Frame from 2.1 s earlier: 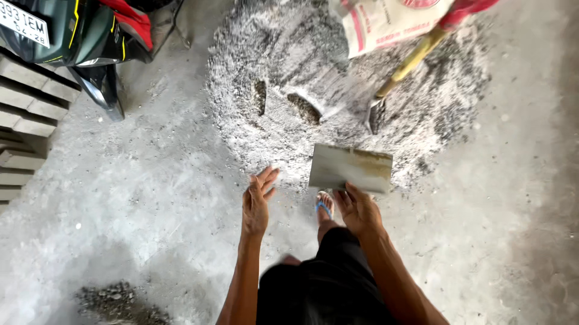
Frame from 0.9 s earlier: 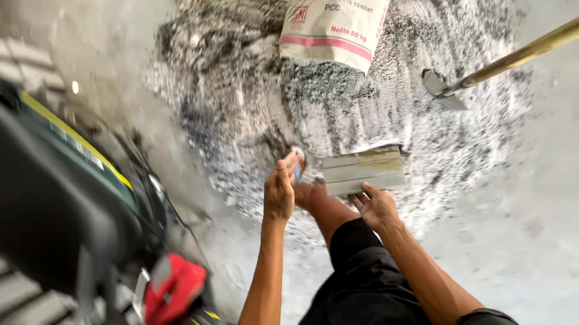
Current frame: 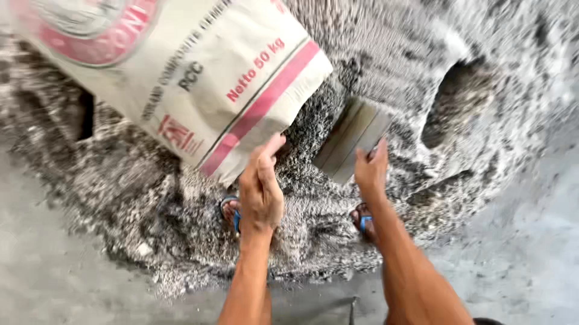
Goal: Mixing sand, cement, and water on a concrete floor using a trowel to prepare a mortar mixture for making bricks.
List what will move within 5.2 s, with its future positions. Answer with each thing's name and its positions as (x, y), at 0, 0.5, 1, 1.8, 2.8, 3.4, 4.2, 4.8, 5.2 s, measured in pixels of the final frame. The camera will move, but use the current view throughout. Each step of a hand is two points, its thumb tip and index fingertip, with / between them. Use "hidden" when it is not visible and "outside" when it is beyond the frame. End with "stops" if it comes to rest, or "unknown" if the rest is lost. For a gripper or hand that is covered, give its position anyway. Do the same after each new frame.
flat rectangular metal trowel: (352, 140) (320, 138) (313, 138) (302, 151) (478, 212) outside outside outside hidden
left hand: (262, 158)/(283, 138) (245, 145)/(268, 127) (236, 155)/(259, 134) (247, 173)/(265, 141) outside outside unknown
right hand: (352, 142)/(380, 128) (316, 141)/(325, 127) (303, 146)/(309, 138) (298, 154)/(306, 143) (534, 246)/(530, 204) outside outside outside unknown

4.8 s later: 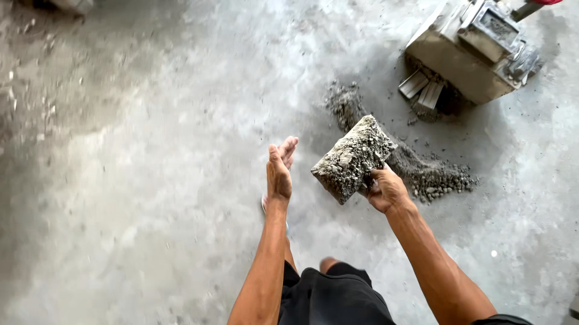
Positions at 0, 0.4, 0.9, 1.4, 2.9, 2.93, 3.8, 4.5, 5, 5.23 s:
flat rectangular metal trowel: (354, 160) (357, 43) outside outside outside outside outside outside outside outside
left hand: (272, 149)/(293, 141) outside outside outside outside outside outside outside outside outside
right hand: (367, 176)/(371, 159) (367, 57)/(374, 43) outside outside outside outside outside outside outside outside

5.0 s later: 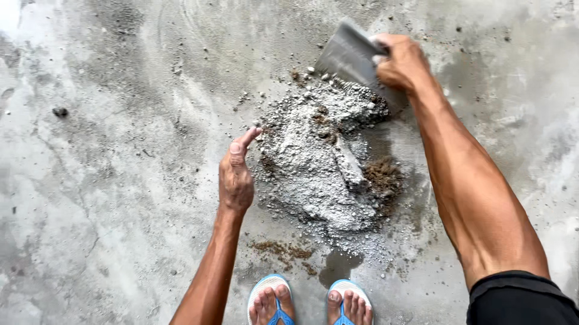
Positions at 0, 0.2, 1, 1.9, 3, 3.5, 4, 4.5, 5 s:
flat rectangular metal trowel: (351, 60) (324, 123) (367, 178) (260, 110) (338, 212) (231, 201) (232, 179) (356, 185) (404, 190)
left hand: (236, 146)/(256, 127) (235, 154)/(257, 134) (240, 177)/(261, 148) (185, 188)/(209, 160) (303, 226)/(305, 208) (219, 208)/(219, 222) (227, 188)/(229, 196) (340, 188)/(335, 172) (280, 182)/(282, 174)
right hand: (384, 63)/(370, 47) (352, 126)/(338, 125) (382, 200)/(379, 176) (279, 91)/(274, 95) (331, 214)/(330, 210) (376, 199)/(374, 181) (448, 191)/(436, 179) (396, 171)/(388, 174) (394, 219)/(398, 190)

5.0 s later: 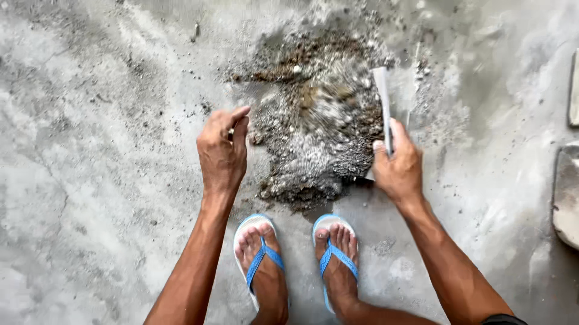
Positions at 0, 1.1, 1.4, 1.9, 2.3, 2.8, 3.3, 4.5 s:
flat rectangular metal trowel: (381, 119) (306, 131) (341, 127) (273, 140) (335, 191) (371, 112) (390, 115) (383, 57)
left hand: (249, 118)/(250, 109) (213, 134)/(210, 128) (204, 137)/(200, 130) (184, 144)/(184, 140) (213, 151)/(213, 146) (257, 117)/(253, 112) (258, 76)/(269, 71) (193, 115)/(211, 100)
right hand: (373, 151)/(375, 121) (332, 130)/(345, 134) (360, 149)/(359, 149) (298, 144)/(280, 123) (360, 180)/(358, 180) (378, 126)/(387, 133) (383, 134)/(399, 113) (425, 76)/(412, 77)

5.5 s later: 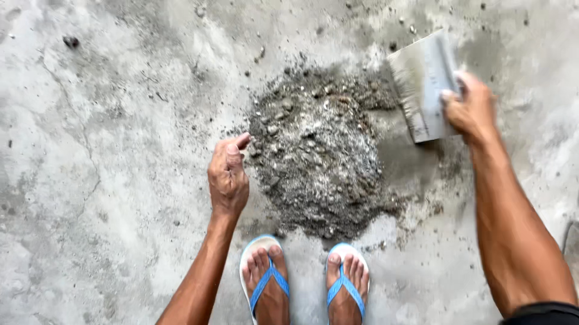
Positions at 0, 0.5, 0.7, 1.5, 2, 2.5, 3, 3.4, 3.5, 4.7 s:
flat rectangular metal trowel: (424, 87) (330, 45) (268, 106) (299, 148) (339, 140) (300, 197) (372, 149) (359, 200) (371, 162) (374, 143)
left hand: (233, 150)/(248, 137) (202, 144)/(220, 131) (222, 136)/(213, 113) (292, 165)/(294, 170) (337, 156)/(335, 163) (279, 146)/(264, 121) (334, 139)/(327, 127) (336, 143)/(332, 136) (342, 147)/(335, 138) (308, 124)/(318, 110)
right hand: (441, 95)/(441, 73) (356, 46)/(342, 41) (285, 89)/(283, 101) (415, 153)/(407, 146) (465, 166)/(462, 182) (326, 206)/(328, 215) (378, 163)/(400, 176) (376, 216)/(401, 217) (388, 173)/(407, 179) (398, 166)/(399, 158)

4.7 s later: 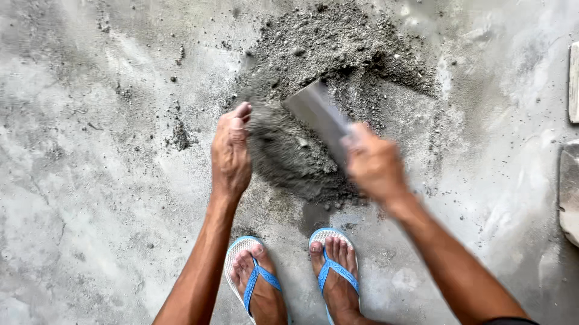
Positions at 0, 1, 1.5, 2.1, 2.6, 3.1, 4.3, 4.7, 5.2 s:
flat rectangular metal trowel: (324, 124) (275, 73) (389, 136) (336, 162) (321, 78) (220, 108) (242, 138) (231, 217) (309, 94)
left hand: (236, 127)/(249, 108) (189, 113)/(207, 89) (238, 135)/(254, 108) (248, 140)/(258, 110) (214, 124)/(224, 99) (207, 151)/(188, 127) (251, 154)/(260, 159) (224, 216)/(231, 228) (312, 123)/(316, 122)
right hand: (354, 142)/(353, 133) (308, 69)/(289, 65) (371, 152)/(384, 137) (335, 169)/(342, 159) (339, 102)/(332, 95) (209, 120)/(206, 126) (334, 93)/(323, 101) (363, 160)/(357, 144) (412, 157)/(402, 144)

